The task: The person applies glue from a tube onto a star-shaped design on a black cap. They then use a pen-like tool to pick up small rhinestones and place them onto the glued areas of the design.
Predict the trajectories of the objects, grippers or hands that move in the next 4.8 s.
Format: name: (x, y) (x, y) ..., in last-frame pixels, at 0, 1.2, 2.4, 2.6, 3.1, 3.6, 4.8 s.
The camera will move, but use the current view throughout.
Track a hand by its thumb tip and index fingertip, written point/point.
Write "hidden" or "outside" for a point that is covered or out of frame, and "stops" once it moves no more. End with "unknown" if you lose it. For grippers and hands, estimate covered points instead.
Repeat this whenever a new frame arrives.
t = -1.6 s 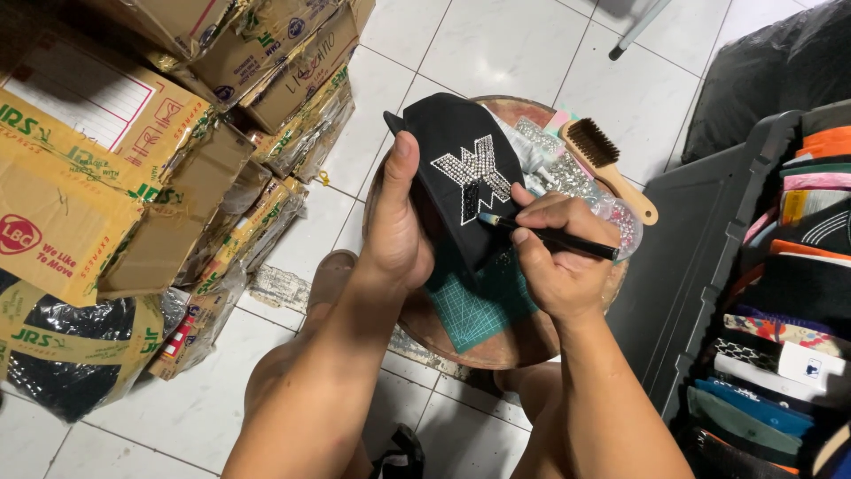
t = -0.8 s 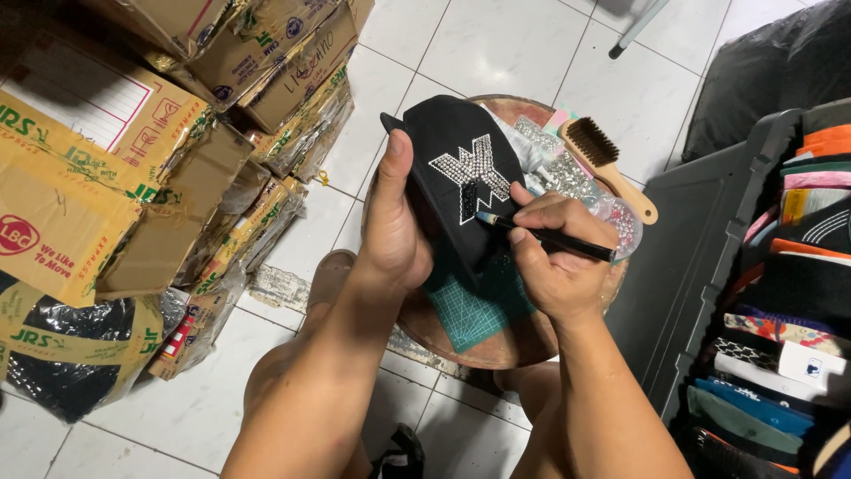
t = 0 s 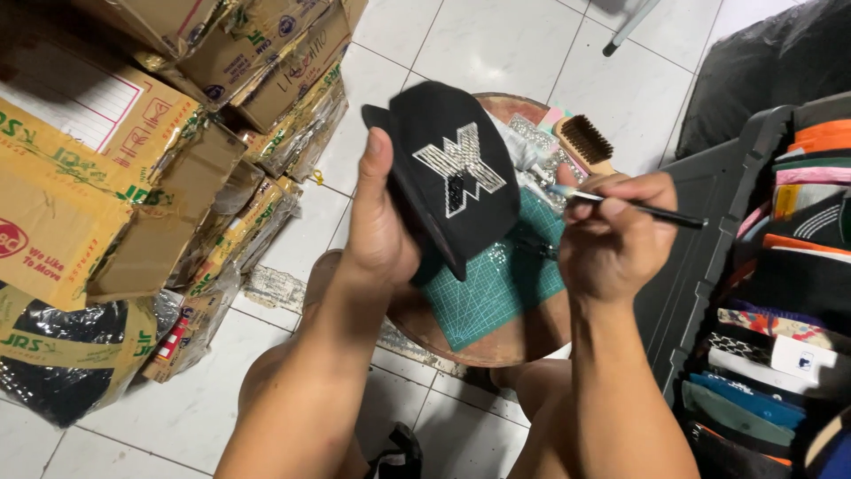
black cap with rhinestone design: (449, 168) (411, 151) (458, 179) (464, 188) stops
black rhinestone picker pen with blue tip: (629, 206) (549, 235) (611, 217) (591, 227) (554, 242) (548, 244) (550, 249)
left hand: (372, 138)/(430, 114) (322, 142)/(392, 95) (403, 156)/(442, 131) (417, 155)/(445, 129) (414, 146)/(435, 144) (418, 148)/(437, 137) (418, 149)/(435, 131)
right hand: (616, 202)/(615, 196) (536, 239)/(536, 240) (603, 218)/(595, 215) (571, 225)/(570, 218) (522, 232)/(532, 232) (513, 233)/(523, 230) (515, 237)/(524, 234)

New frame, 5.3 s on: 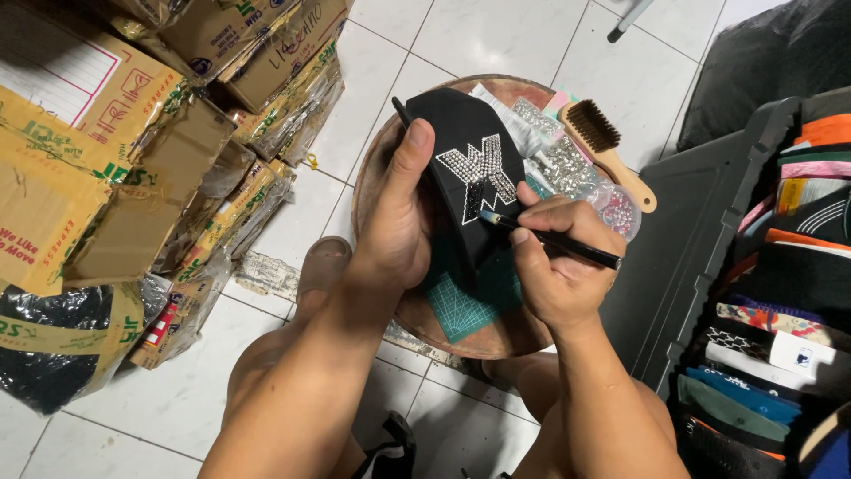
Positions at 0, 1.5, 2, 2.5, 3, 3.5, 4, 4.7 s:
black cap with rhinestone design: (469, 176) (470, 174) (453, 154) (457, 163) (475, 154) (479, 150) (481, 148) (449, 129)
black rhinestone picker pen with blue tip: (551, 238) (634, 219) (633, 200) (619, 231) (562, 253) (556, 246) (557, 244) (662, 216)
left hand: (432, 129)/(454, 111) (408, 128)/(442, 108) (390, 119)/(435, 103) (365, 107)/(428, 103) (402, 155)/(445, 117) (415, 163)/(450, 117) (418, 162)/(454, 116) (376, 134)/(420, 92)
right hand: (514, 225)/(523, 222) (602, 204)/(611, 204) (611, 198)/(617, 194) (592, 213)/(607, 212) (540, 235)/(556, 240) (536, 233)/(547, 233) (536, 229)/(549, 231) (648, 201)/(655, 194)

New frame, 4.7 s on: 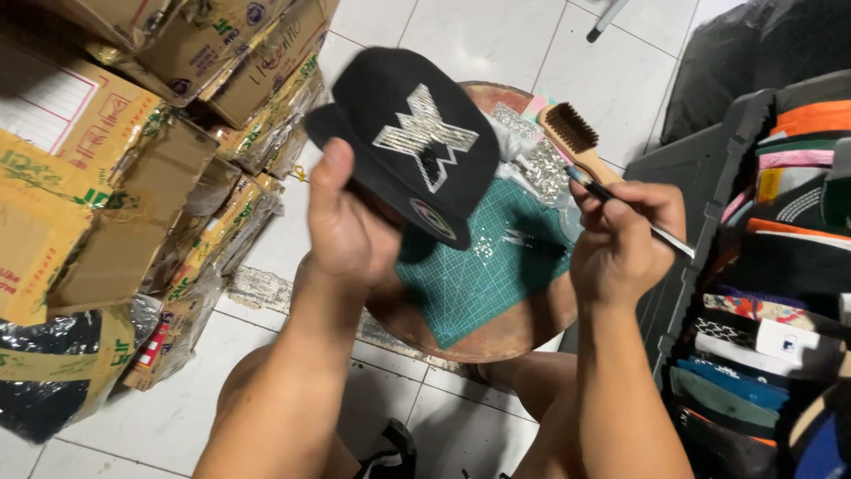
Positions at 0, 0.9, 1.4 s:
black cap with rhinestone design: (412, 138) (392, 120) (402, 123)
black rhinestone picker pen with blue tip: (630, 213) (543, 225) (535, 225)
left hand: (339, 147)/(383, 104) (299, 122)/(356, 74) (320, 124)/(377, 82)
right hand: (616, 199)/(623, 192) (527, 229)/(526, 230) (519, 229)/(519, 229)

